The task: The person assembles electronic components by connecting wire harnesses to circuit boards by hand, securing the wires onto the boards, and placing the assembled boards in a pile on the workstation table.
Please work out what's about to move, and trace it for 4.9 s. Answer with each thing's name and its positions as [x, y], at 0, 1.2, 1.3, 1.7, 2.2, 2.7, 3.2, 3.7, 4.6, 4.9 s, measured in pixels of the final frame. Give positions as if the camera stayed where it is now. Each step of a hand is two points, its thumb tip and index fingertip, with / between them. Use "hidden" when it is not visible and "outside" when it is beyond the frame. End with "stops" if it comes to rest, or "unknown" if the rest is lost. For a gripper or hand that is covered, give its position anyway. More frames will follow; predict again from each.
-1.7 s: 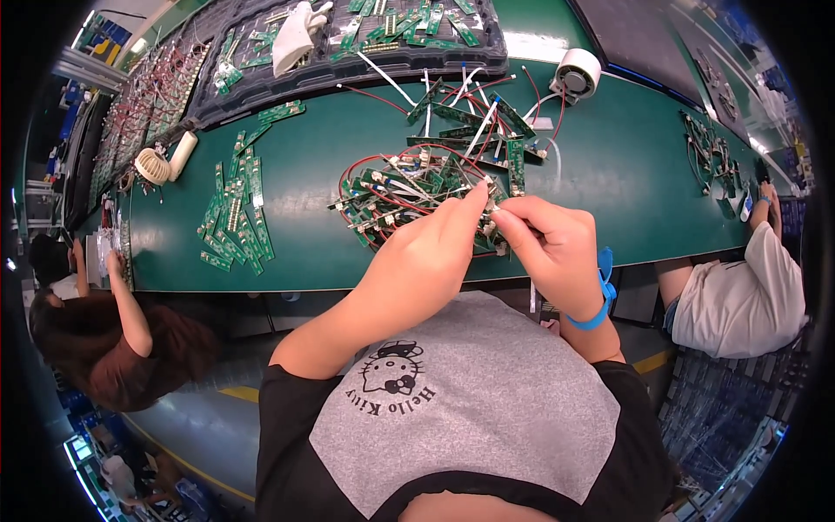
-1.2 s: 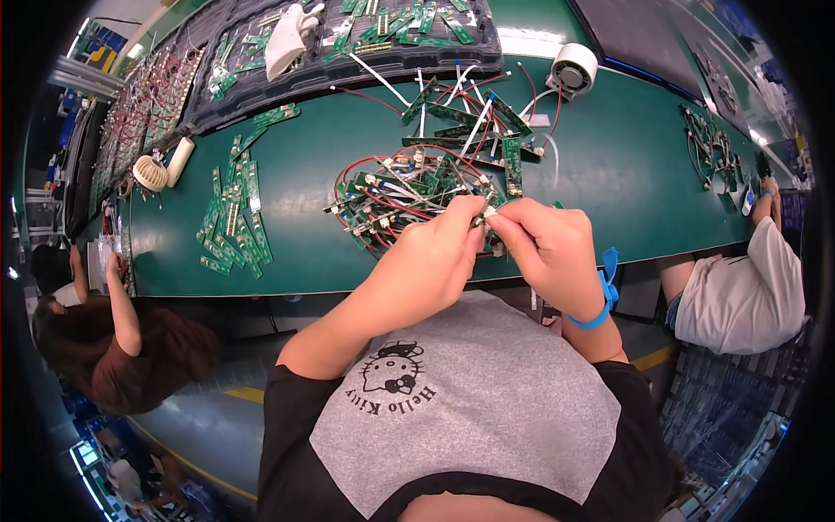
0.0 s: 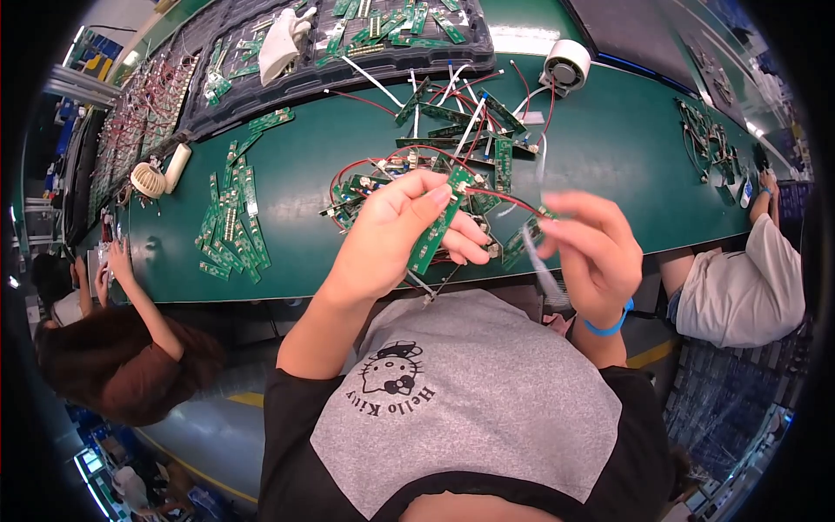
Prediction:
small green circuit board: [438, 224] [446, 265] [463, 285] [476, 260] [478, 231] [478, 234] [478, 235] [475, 240] [360, 202] [352, 205]
long circuit board with wire harness: [523, 239] [534, 195] [535, 204] [539, 207] [518, 183] [516, 180] [516, 180] [515, 182] [466, 198] [463, 202]
left hand: [440, 185]/[457, 199] [453, 237]/[473, 224] [466, 270]/[476, 242] [470, 252]/[465, 244] [461, 228]/[458, 226] [463, 234]/[458, 226] [463, 239]/[460, 227] [462, 240]/[460, 232] [353, 189]/[340, 197] [343, 188]/[332, 200]
right hand: [564, 235]/[550, 218] [515, 244]/[504, 228] [522, 256]/[514, 239] [532, 274]/[531, 263] [524, 235]/[521, 242] [521, 236]/[518, 245] [516, 236]/[517, 241] [512, 241]/[515, 245] [529, 211]/[522, 168] [512, 201]/[497, 176]

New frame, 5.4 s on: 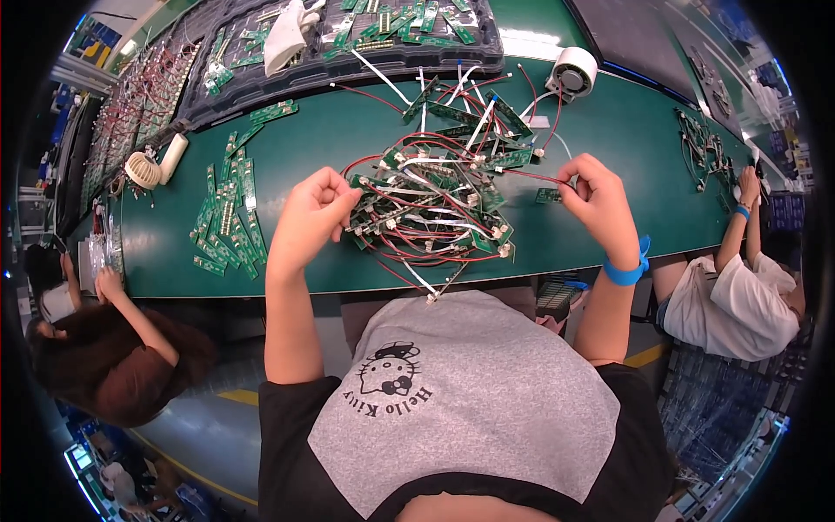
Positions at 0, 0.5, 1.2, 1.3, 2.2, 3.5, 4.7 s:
long circuit board with wire harness: [553, 194] [583, 164] [572, 147] stops
bundle of wired circuit boards: [420, 193] [420, 193] [397, 190] [401, 188] [364, 146] [675, 135] [647, 119]
left hand: [359, 191]/[348, 200] [420, 202]/[424, 163] [317, 232]/[315, 203] [317, 229]/[315, 202] [335, 236]/[309, 192] [350, 239]/[320, 196] [356, 238]/[328, 196]
right hand: [564, 188]/[565, 180] [616, 152]/[616, 138] [416, 213]/[367, 176] [414, 208]/[368, 175] [417, 150]/[341, 103] [662, 124]/[676, 114] [678, 108]/[687, 100]

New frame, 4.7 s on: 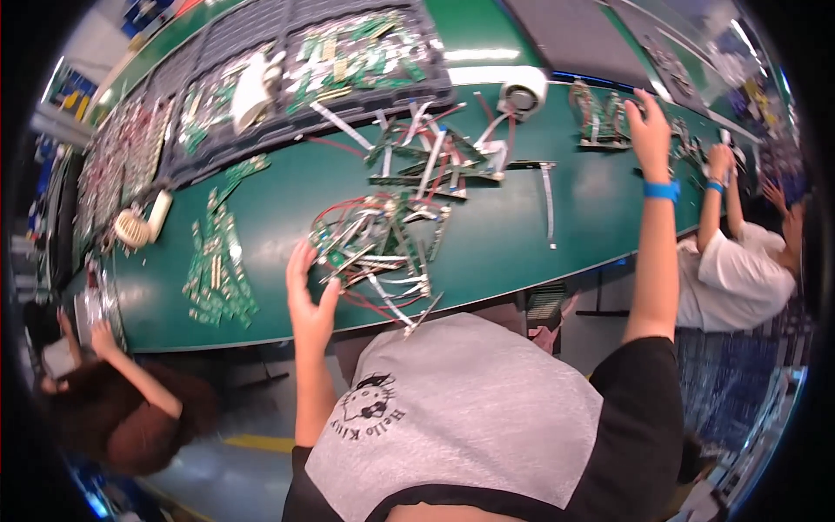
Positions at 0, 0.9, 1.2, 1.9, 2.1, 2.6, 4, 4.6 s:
bundle of wired circuit boards: [378, 251] [378, 260] [372, 260] [416, 200] [594, 169] [680, 188] [623, 186] [623, 186]
small circuit board with attached wires: hidden hidden hidden hidden hidden hidden [694, 218] [673, 230]
left hand: [335, 281]/[305, 246] [307, 287]/[269, 261] [309, 288]/[272, 262] stops
right hand: [629, 102]/[637, 91] [386, 293]/[319, 229] [383, 271]/[328, 233] [424, 203]/[404, 115] [628, 136]/[593, 44] [680, 184]/[691, 162] [709, 198]/[703, 192] [684, 219]/[684, 209]

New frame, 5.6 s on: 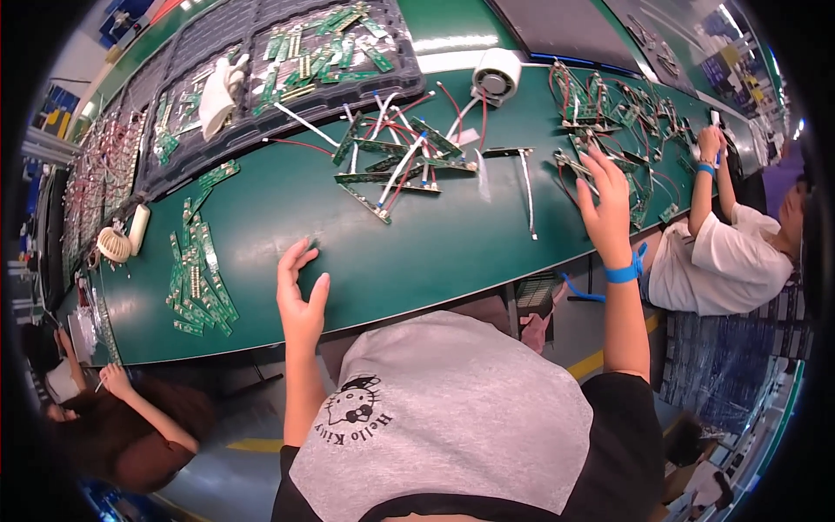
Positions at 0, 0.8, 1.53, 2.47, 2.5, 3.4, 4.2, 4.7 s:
long circuit board with wire harness: [506, 153] [503, 192] [415, 237] [396, 272] [395, 274] [395, 271] [386, 269] [376, 286]
small green circuit board: hidden [213, 282] [216, 268] [350, 259] [347, 256] [368, 248] [362, 256] [358, 262]
left hand: [324, 277]/[301, 244] [226, 279]/[210, 284] [245, 283]/[238, 284] [354, 259]/[350, 233] [351, 258]/[347, 233] [370, 262]/[365, 236] [369, 272]/[363, 245] [356, 274]/[356, 252]
right hand: [581, 185]/[583, 153] [519, 202]/[511, 190] [416, 204]/[393, 219] [377, 247]/[369, 251] [377, 248]/[368, 251] [384, 251]/[390, 266] [373, 276]/[373, 282] [363, 269]/[364, 283]

